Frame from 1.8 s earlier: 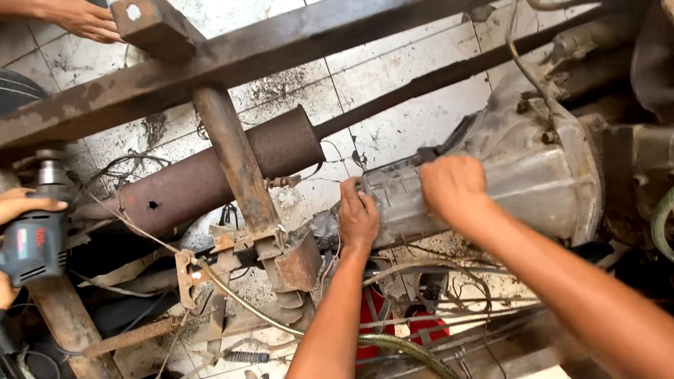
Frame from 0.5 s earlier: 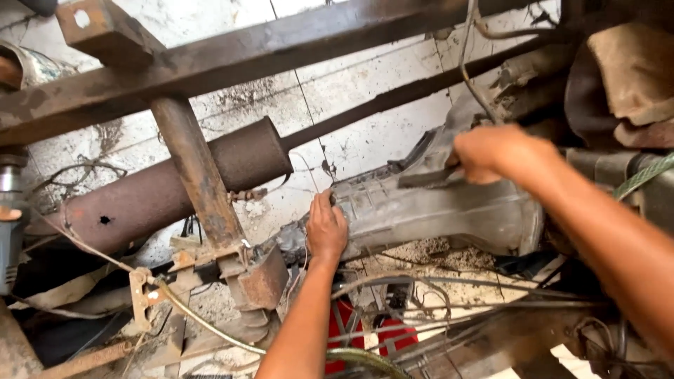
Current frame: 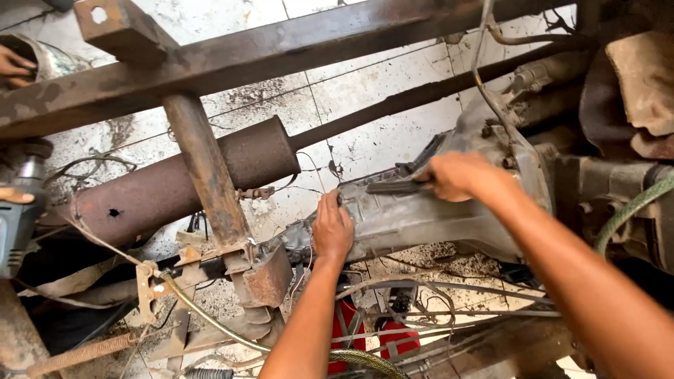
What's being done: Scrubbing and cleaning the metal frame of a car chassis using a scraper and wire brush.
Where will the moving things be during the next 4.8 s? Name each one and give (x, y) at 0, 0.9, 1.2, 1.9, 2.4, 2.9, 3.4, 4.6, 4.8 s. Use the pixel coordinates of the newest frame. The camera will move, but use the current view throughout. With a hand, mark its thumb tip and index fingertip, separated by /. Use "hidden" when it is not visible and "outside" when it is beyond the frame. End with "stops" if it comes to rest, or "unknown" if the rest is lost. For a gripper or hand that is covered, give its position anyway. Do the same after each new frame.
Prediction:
black-handled wire brush: (405, 186) (360, 196) (435, 200) (434, 168) (444, 191) (529, 237) (529, 237) (525, 190) (526, 233)
left hand: (337, 206)/(335, 191) (338, 210)/(330, 198) (333, 211)/(325, 200) (333, 209)/(326, 197) (332, 208)/(326, 196) (330, 210)/(323, 196) (336, 208)/(330, 194) (390, 229)/(395, 196) (390, 231)/(394, 198)
right hand: (437, 184)/(421, 184) (378, 224)/(373, 203) (431, 231)/(434, 214) (423, 189)/(412, 186) (441, 213)/(423, 208) (517, 272)/(525, 253) (536, 257)/(519, 253) (533, 235)/(517, 245) (534, 264)/(519, 270)

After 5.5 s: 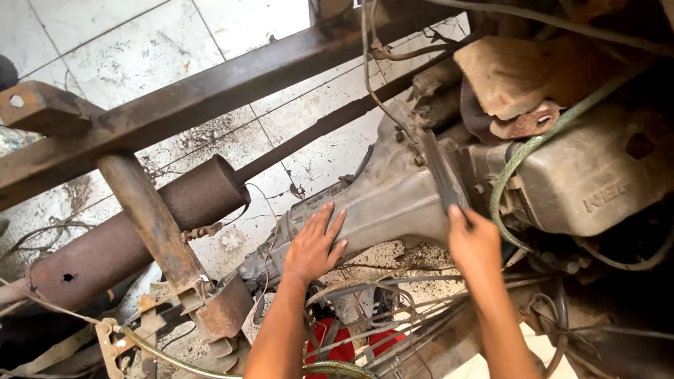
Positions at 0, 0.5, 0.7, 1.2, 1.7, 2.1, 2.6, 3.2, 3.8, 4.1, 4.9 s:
black-handled wire brush: (443, 181) (443, 174) (476, 241) (470, 243) (442, 293) (579, 266) (604, 270) (550, 280) (464, 229) (459, 206) (450, 193)
left hand: (345, 239)/(343, 208) (346, 238)/(344, 207) (347, 238)/(345, 207) (346, 241)/(344, 210) (382, 232)/(364, 192) (411, 213)/(383, 179) (402, 208)/(381, 180) (400, 205)/(379, 179) (401, 202)/(384, 174) (403, 204)/(386, 175) (400, 209)/(383, 180)
right hand: (455, 212)/(459, 215) (460, 208)/(455, 216) (487, 274)/(480, 277) (476, 277)/(482, 281) (443, 305)/(443, 290) (569, 313)/(603, 293) (607, 325)/(631, 301) (578, 298)/(580, 274) (470, 259)/(472, 250) (454, 244)/(451, 248) (445, 226)/(436, 233)

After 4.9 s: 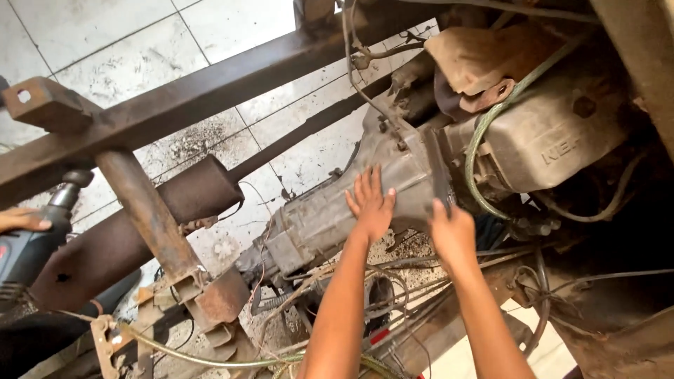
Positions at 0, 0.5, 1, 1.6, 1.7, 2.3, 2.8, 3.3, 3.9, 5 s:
black-handled wire brush: (438, 174) (424, 141) (417, 137) (453, 248) (449, 277) (460, 216) (426, 169) (408, 143) (385, 130) (394, 127)
left hand: (393, 193)/(376, 169) (394, 190)/(376, 167) (392, 189)/(376, 165) (393, 187)/(376, 163) (397, 187)/(376, 162) (416, 203)/(376, 165) (411, 206)/(372, 168) (407, 204)/(370, 166) (345, 200)/(329, 184) (319, 210)/(312, 196)
right hand: (435, 204)/(428, 213) (429, 171)/(416, 181) (426, 164)/(418, 171) (460, 277)/(457, 288) (461, 291)/(454, 301) (463, 239)/(466, 221) (434, 203)/(438, 184) (412, 186)/(423, 159) (402, 142)/(408, 139) (412, 135)/(414, 133)

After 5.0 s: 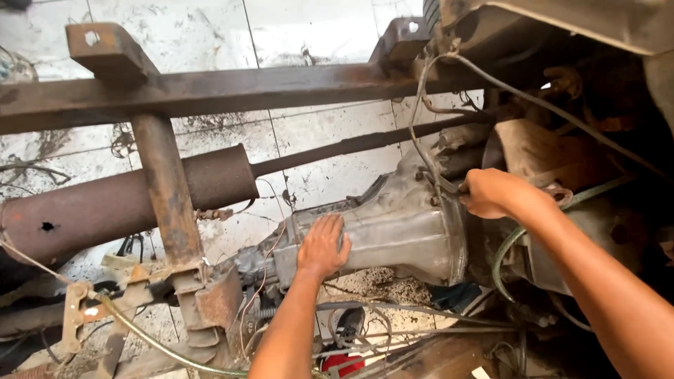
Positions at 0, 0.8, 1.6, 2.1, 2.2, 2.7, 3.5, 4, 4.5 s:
black-handled wire brush: (453, 188) (435, 174) (439, 172) (421, 317) (394, 339) (366, 349) (372, 347) (375, 346) (435, 318)
left hand: (344, 238)/(338, 218) (345, 237)/(339, 218) (346, 238)/(341, 218) (349, 237)/(344, 219) (362, 232)/(357, 214) (406, 203)/(422, 195) (427, 208)/(410, 175) (426, 219)/(413, 178) (441, 228)/(415, 191)
right hand: (471, 204)/(469, 200) (454, 205)/(450, 188) (443, 193)/(445, 176) (414, 351)/(430, 331) (394, 367)/(405, 348) (371, 370)/(383, 354) (374, 374)/(384, 357) (378, 373)/(389, 356) (431, 353)/(445, 331)

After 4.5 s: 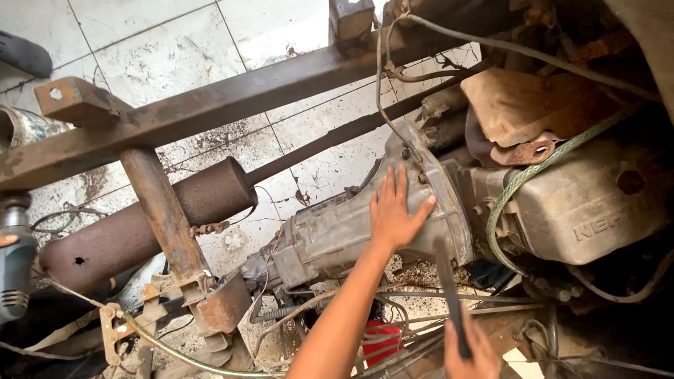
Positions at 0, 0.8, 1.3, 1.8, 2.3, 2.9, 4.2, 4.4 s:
black-handled wire brush: (451, 295) (434, 213) (448, 149) (441, 144) (426, 152) (427, 151) stops
left hand: (431, 201)/(401, 166) (424, 224)/(416, 188) (423, 226)/(415, 182) (421, 203)/(401, 157) (423, 187)/(404, 159) (403, 191)/(392, 166) (303, 259)/(277, 237) (291, 258)/(281, 248)
right hand: (450, 331)/(463, 307) (441, 246)/(448, 220) (434, 192)/(454, 164) (435, 186)/(456, 160) (426, 188)/(441, 161) stops

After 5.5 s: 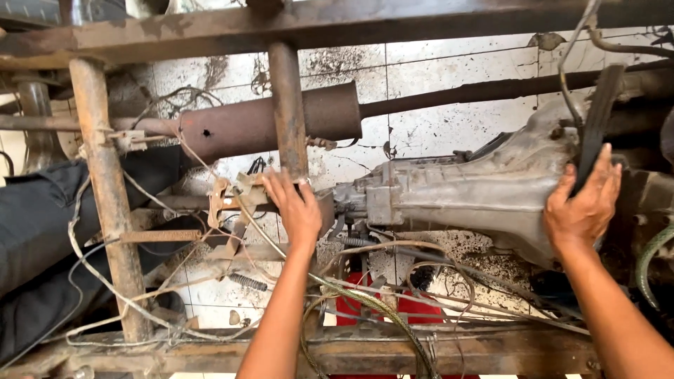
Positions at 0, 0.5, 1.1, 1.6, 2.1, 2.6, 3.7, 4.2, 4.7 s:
black-handled wire brush: (595, 124) (424, 238) (401, 193) (391, 180) (430, 177) (415, 178) (462, 163) (435, 183) (426, 224)
right hand: (567, 172)/(608, 152) (433, 244)/(411, 223) (425, 221)/(424, 206) (409, 195)/(418, 207) (439, 190)/(457, 196) (419, 194)/(432, 194) (473, 165)/(489, 170) (459, 199)/(464, 200) (449, 254)/(451, 235)

